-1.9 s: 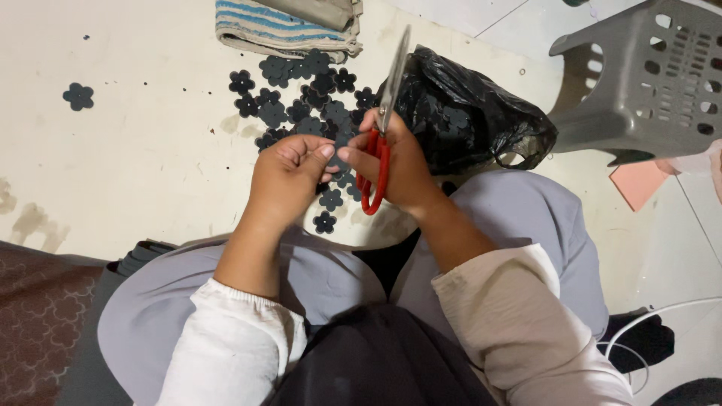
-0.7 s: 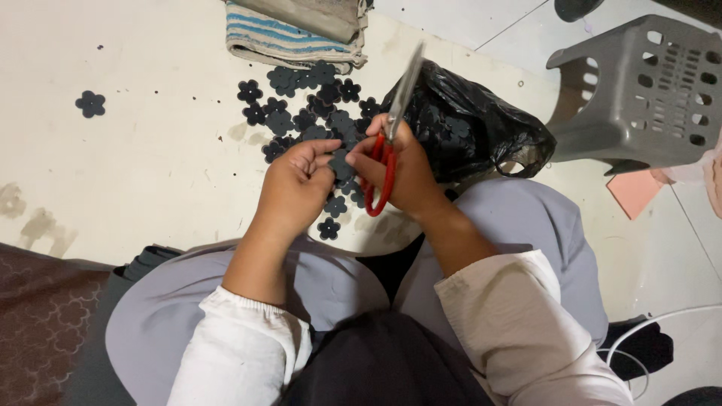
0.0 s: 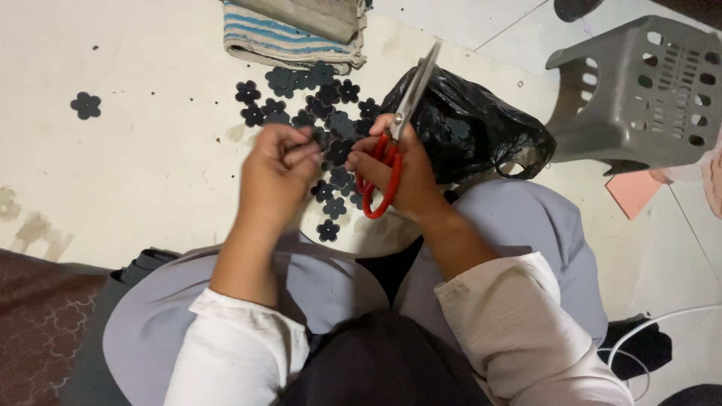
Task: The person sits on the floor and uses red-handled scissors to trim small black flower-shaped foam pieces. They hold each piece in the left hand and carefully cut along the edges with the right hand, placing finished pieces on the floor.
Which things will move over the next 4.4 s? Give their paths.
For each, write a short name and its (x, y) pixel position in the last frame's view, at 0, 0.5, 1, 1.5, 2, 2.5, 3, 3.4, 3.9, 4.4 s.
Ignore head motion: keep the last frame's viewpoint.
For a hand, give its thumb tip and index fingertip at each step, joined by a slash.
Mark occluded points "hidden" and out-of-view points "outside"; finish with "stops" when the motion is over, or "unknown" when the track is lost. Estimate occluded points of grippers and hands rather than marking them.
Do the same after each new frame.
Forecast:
red-handled scissors: (394, 133) (376, 140) (443, 114) (444, 112) (389, 128) (381, 130) (387, 128) (374, 139) (387, 129) (392, 127)
black foam flower: (341, 152) (324, 166) hidden hidden hidden hidden hidden hidden hidden hidden
black foam flower: hidden hidden (316, 138) (316, 138) (316, 137) (338, 148) (343, 143) (328, 163) (342, 146) (341, 144)
left hand: (323, 154)/(307, 140) (305, 131)/(318, 156) (279, 135)/(288, 111) (314, 149)/(311, 119) (319, 137)/(327, 138) (340, 157)/(348, 150) (332, 144)/(333, 133) (300, 124)/(328, 146) (323, 142)/(329, 133) (328, 143)/(327, 141)
right hand: (356, 157)/(373, 136) (342, 173)/(356, 143) (414, 123)/(427, 108) (410, 128)/(438, 106) (355, 150)/(372, 124) (350, 156)/(365, 132) (354, 154)/(370, 130) (341, 170)/(356, 142) (352, 157)/(368, 131) (354, 147)/(373, 129)

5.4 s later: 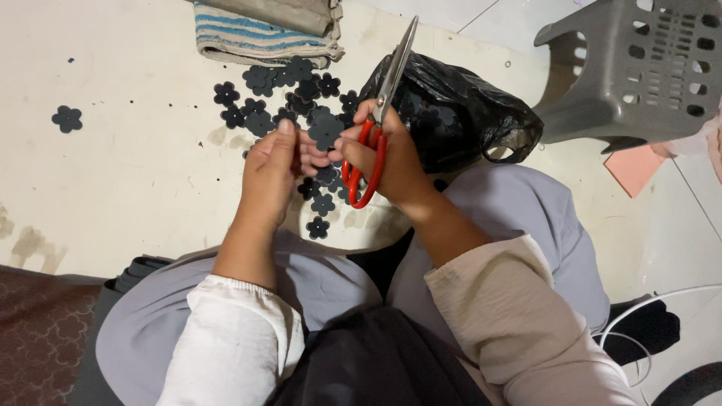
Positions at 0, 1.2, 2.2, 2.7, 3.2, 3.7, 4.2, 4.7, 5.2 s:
red-handled scissors: (376, 118) (441, 89) (371, 124) (385, 119) (377, 115) (369, 124) (491, 96) (379, 124) (433, 99)
black foam flower: hidden (314, 137) (331, 149) (339, 143) (331, 138) (328, 153) hidden hidden hidden
left hand: (296, 129)/(312, 143) (312, 146)/(310, 122) (315, 128)/(326, 144) (327, 155)/(325, 147) (331, 139)/(332, 139) (320, 130)/(327, 141) (264, 133)/(272, 107) (189, 107)/(283, 80) (286, 119)/(289, 116)
right hand: (346, 144)/(357, 121) (408, 111)/(434, 91) (343, 153)/(355, 127) (350, 132)/(364, 127) (342, 143)/(358, 120) (339, 156)/(352, 127) (445, 100)/(477, 83) (346, 149)/(350, 117) (396, 113)/(407, 83)

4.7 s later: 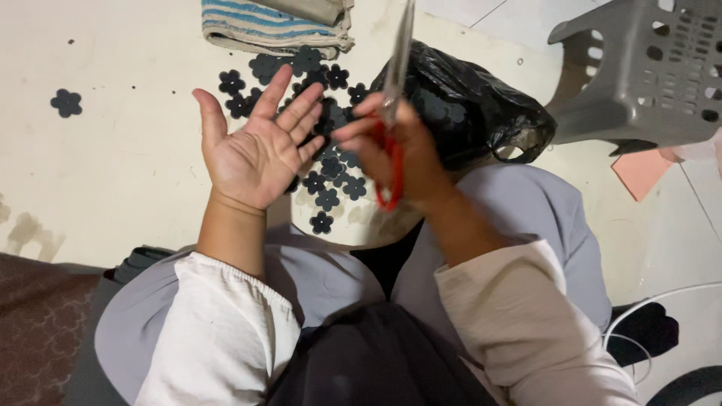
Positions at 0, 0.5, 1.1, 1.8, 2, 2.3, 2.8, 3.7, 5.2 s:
red-handled scissors: (389, 117) (445, 93) (387, 110) (382, 110) (379, 118) (381, 121) (388, 117) (394, 106) (369, 94)
black foam flower: hidden hidden hidden (315, 140) (319, 144) (325, 139) (339, 142) (342, 126) (327, 133)
left hand: (193, 94)/(291, 69) (293, 109)/(295, 107) (320, 148)/(317, 147) (322, 152)/(311, 130) (293, 122)/(314, 133) (318, 133)/(330, 135) (334, 130)/(342, 124) (336, 114)/(349, 120) (335, 138)/(323, 113)
right hand: (354, 142)/(360, 109) (407, 107)/(419, 76) (358, 133)/(363, 101) (341, 139)/(354, 110) (339, 144)/(354, 116) (341, 138)/(353, 116) (347, 139)/(362, 113) (349, 118)/(370, 95) (338, 133)/(345, 93)

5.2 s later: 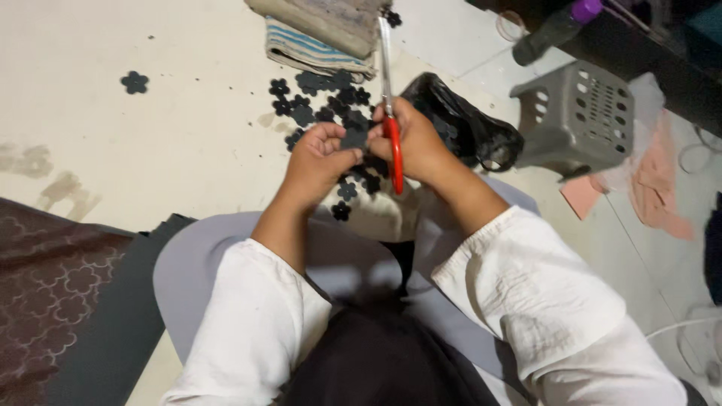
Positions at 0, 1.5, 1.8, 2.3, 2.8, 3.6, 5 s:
red-handled scissors: (390, 115) (360, 118) (357, 121) (358, 119) (364, 116) stops
black foam flower: (354, 141) (325, 142) (318, 153) (326, 150) (320, 142) (316, 138) (324, 140)
left hand: (362, 145)/(354, 125) (328, 147)/(327, 138) (299, 126)/(322, 148) (323, 139)/(323, 144) (325, 144)/(320, 136) (317, 145)/(310, 129) (312, 146)/(298, 131)
right hand: (362, 142)/(371, 113) (333, 147)/(344, 123) (332, 152)/(343, 130) (335, 145)/(343, 122) (333, 137)/(344, 118) stops

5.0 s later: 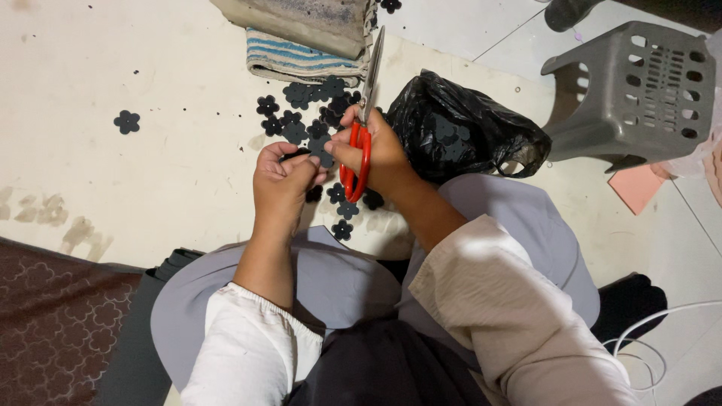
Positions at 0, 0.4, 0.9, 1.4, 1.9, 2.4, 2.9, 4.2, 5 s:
left hand: (310, 157)/(295, 143) (300, 159)/(291, 143) (299, 150)/(307, 148) (304, 145)/(300, 144) (306, 143)/(318, 149) (309, 148)/(313, 143) (295, 141)/(303, 144) (306, 147)/(310, 152) (319, 153)/(314, 145)
right hand: (326, 145)/(342, 119) (325, 145)/(339, 119) (323, 155)/(330, 124) (324, 152)/(337, 122) (327, 152)/(338, 124) (329, 147)/(342, 120) (321, 159)/(332, 129) (326, 150)/(337, 125) (326, 150)/(341, 121)

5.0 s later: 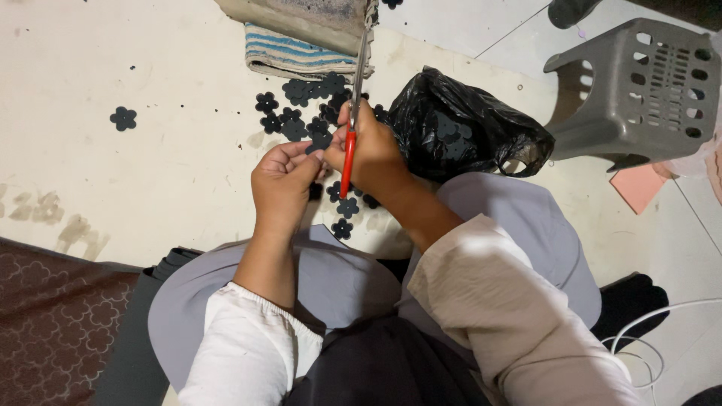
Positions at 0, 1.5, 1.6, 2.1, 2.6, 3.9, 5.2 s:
red-handled scissors: (353, 122) (366, 114) (361, 118) (355, 122) (359, 118) (360, 115) (469, 87)
left hand: (319, 150)/(314, 142) (313, 149)/(297, 128) (320, 153)/(304, 133) (298, 143)/(309, 148) (303, 143)/(312, 149) (318, 154)/(315, 159) (304, 159)/(288, 131)
right hand: (326, 147)/(341, 119) (333, 145)/(347, 120) (329, 150)/(342, 121) (324, 158)/(336, 130) (328, 151)/(340, 127) (327, 150)/(341, 122) (444, 103)/(463, 78)

